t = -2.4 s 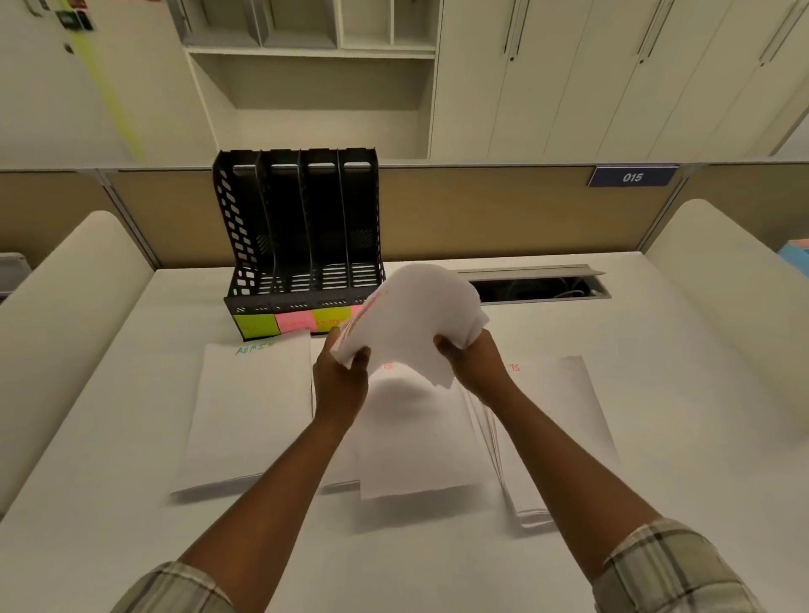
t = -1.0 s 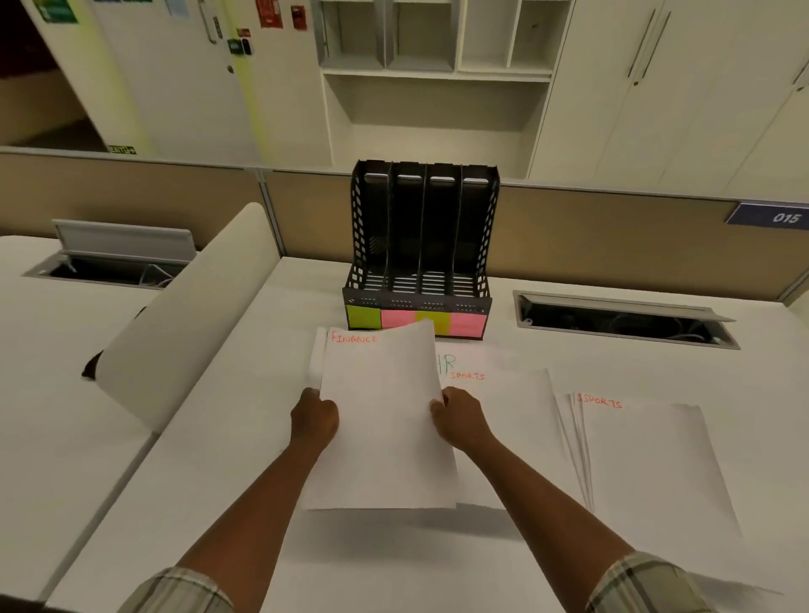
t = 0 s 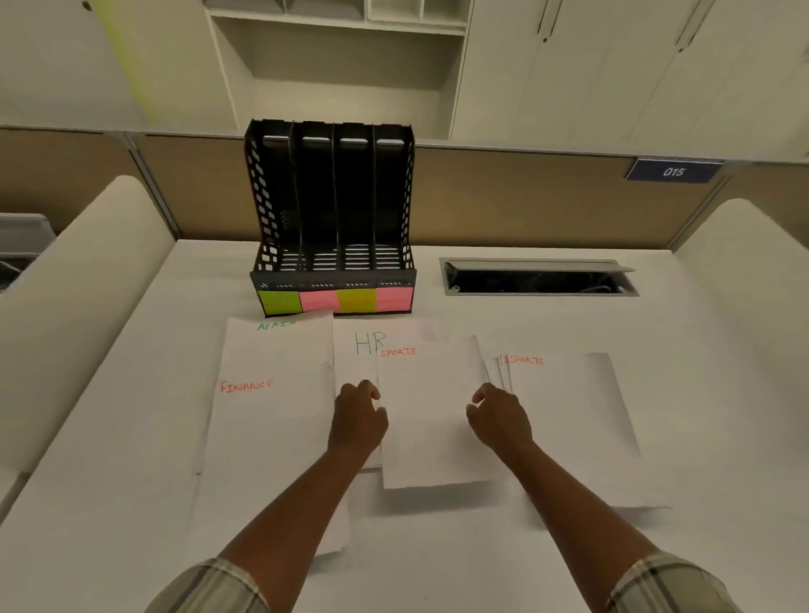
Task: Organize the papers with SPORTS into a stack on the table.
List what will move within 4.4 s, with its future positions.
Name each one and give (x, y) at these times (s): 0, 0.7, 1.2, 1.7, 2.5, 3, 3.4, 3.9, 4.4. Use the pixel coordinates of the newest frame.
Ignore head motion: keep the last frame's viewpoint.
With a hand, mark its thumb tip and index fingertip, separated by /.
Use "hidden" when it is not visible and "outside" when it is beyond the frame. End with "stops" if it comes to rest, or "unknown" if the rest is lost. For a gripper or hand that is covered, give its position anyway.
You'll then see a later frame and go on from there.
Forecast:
SPORTS paper stack: (432, 411) (476, 412) (472, 395) (472, 408) (470, 407) (456, 404) (470, 419) (467, 414) (467, 409)
SPORTS sheet: (579, 423) (565, 432) (572, 394) (465, 391) (449, 411) (437, 397) hidden hidden hidden
SPORTS sheet: hidden hidden (577, 500) (577, 500) (571, 425) (567, 373) (463, 397) (443, 408) (439, 405)
SPORTS sheet: hidden hidden hidden hidden hidden (700, 450) (700, 450) (700, 450) (744, 409)
left hand: (382, 408)/(376, 398) (418, 406)/(420, 395) (395, 392)/(413, 380) (436, 381)/(416, 377) (420, 398)/(401, 369) (393, 392)/(412, 367) (431, 385)/(407, 394) (406, 401)/(407, 360) (403, 401)/(387, 385)
right hand: (474, 402)/(475, 399) (612, 411)/(622, 405) (636, 364)/(632, 364) (523, 373)/(523, 371) (617, 408)/(610, 407) (621, 365)/(617, 360) (520, 381)/(519, 379) (580, 411)/(601, 402) (614, 392)/(610, 393)

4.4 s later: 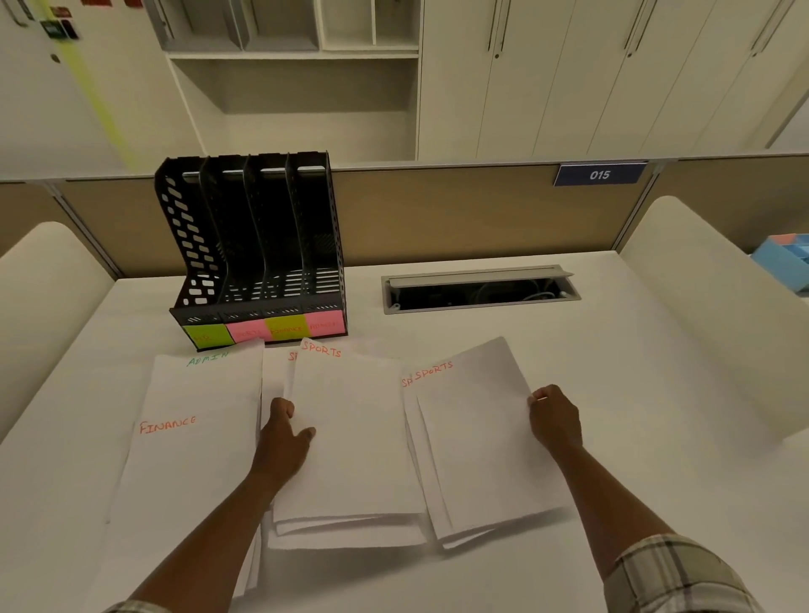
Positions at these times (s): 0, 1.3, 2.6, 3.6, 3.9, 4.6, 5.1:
SPORTS paper stack: (350, 436) (340, 427) (346, 450) (399, 328) (467, 329) (482, 372) (399, 367)
SPORTS sheet: (483, 432) (332, 420) hidden hidden hidden hidden hidden
SPORTS sheet: hidden (467, 441) (384, 417) hidden hidden hidden hidden
left hand: (312, 429)/(294, 415) (297, 421)/(286, 399) (303, 410)/(308, 410) (365, 348)/(348, 321) (432, 350)/(415, 325) (448, 362)/(444, 360) (350, 364)/(345, 356)
right hand: (535, 401)/(532, 401) (499, 422)/(528, 414) (443, 398)/(435, 411) (436, 340)/(436, 329) (489, 347)/(496, 341) (507, 381)/(512, 387) (444, 341)/(445, 340)

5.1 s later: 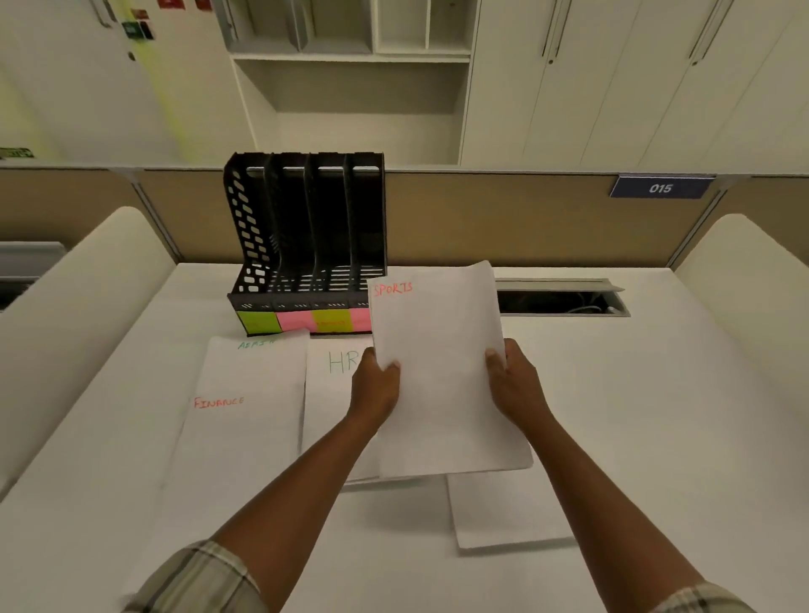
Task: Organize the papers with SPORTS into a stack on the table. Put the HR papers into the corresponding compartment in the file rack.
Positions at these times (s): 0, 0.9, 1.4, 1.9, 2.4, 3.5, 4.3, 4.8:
SPORTS paper stack: (442, 369) (366, 467) (359, 447) (347, 439) (300, 415) (372, 471) (372, 479) (372, 479)
HR sheet: (506, 495) (506, 495) (506, 495) (521, 440) (435, 385) (369, 374) stops
left hand: (395, 362)/(389, 353) (322, 450)/(319, 436) (313, 430)/(309, 414) (298, 429)/(297, 411) (243, 411)/(241, 398) (324, 451)/(321, 434) (275, 430)/(277, 452) (237, 452)/(234, 471)
right hand: (491, 347)/(490, 347) (416, 451)/(425, 461) (520, 439)/(562, 434) (560, 422)/(570, 419) (481, 371)/(483, 368) (420, 427)/(424, 443) (407, 444)/(411, 450) (340, 439)/(342, 437)

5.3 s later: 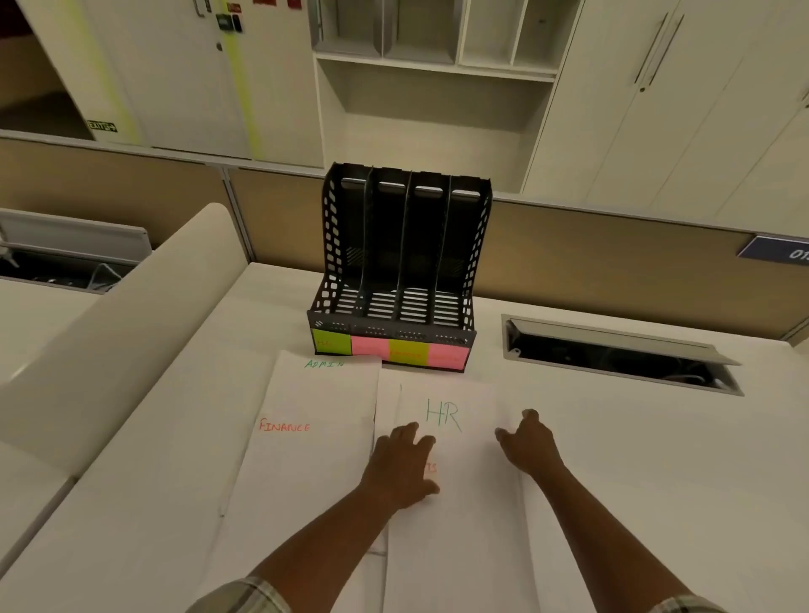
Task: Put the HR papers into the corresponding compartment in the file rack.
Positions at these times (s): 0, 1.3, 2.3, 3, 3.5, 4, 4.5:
HR paper stack: (449, 427) (503, 348) (479, 424) (471, 423) (406, 411) (311, 297) (328, 219)
left hand: (436, 482)/(429, 433) (441, 379)/(397, 347) (442, 412)/(415, 381) (433, 441)/(419, 421) (357, 416)/(354, 402) (289, 331)/(286, 328) (309, 265)/(308, 256)
right hand: (498, 431)/(526, 417) (551, 302)/(556, 300) (505, 413)/(510, 406) (514, 415)/(511, 412) (401, 345)/(380, 301) (319, 210)/(307, 211) (344, 156)/(327, 157)

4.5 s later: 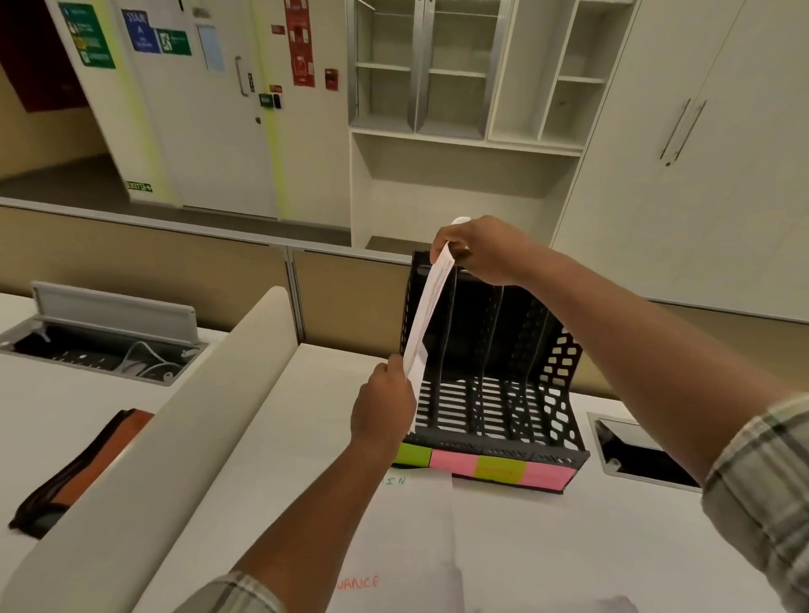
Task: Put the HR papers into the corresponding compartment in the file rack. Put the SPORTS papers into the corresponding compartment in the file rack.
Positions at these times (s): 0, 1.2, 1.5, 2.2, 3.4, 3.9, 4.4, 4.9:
SPORTS paper stack: (562, 607) (562, 607) (562, 607) outside outside (595, 600) (524, 435) (480, 342)
HR paper stack: (426, 322) (424, 364) stops
left hand: (401, 374)/(397, 361) (400, 498)/(398, 480) outside outside outside outside/(522, 598) (502, 494)/(496, 469) (462, 413)/(451, 380)
right hand: (457, 259)/(436, 259) (481, 451)/(468, 435) outside/(527, 612) outside outside/(682, 607) (599, 501)/(562, 441) (561, 327)/(533, 323) (513, 269)/(484, 264)

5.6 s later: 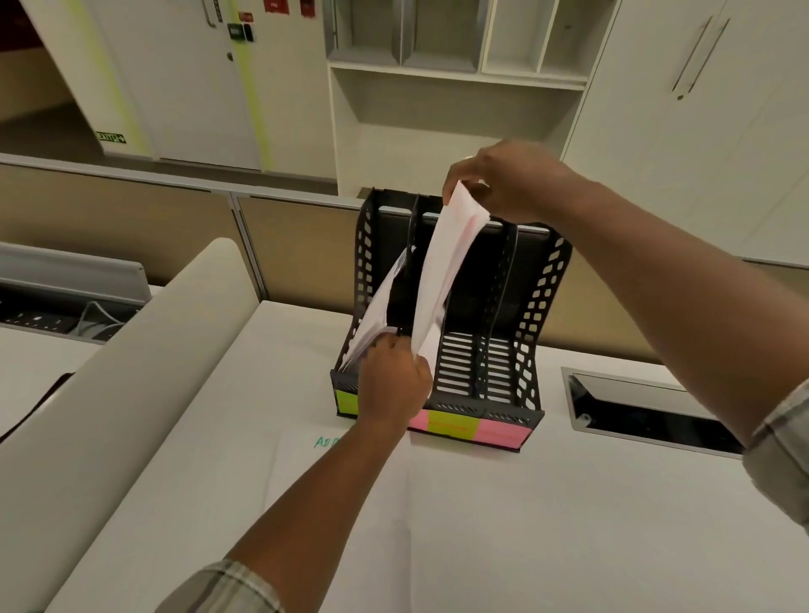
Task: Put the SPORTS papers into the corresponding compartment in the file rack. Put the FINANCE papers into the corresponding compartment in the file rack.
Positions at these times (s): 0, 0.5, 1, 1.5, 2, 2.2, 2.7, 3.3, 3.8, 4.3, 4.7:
FINANCE paper stack: (360, 569) (360, 569) (360, 569) (360, 569) (354, 604) (376, 548) (468, 515) (503, 491) (511, 473) (506, 334) (483, 301)
SPORTS paper stack: (442, 278) (432, 314) (427, 320) (434, 322) stops
left hand: (415, 352)/(407, 347) (413, 383)/(410, 400) (387, 442)/(393, 434) outside outside outside outside/(449, 578) outside (485, 568)/(497, 564) (517, 449)/(500, 422) (476, 387)/(447, 337)
right hand: (470, 187)/(447, 187) (453, 262)/(434, 264) (460, 323)/(437, 305) outside/(442, 592) outside outside outside/(561, 589) (611, 612)/outside (600, 462)/(559, 392) (592, 225)/(545, 240) (548, 212)/(511, 219)

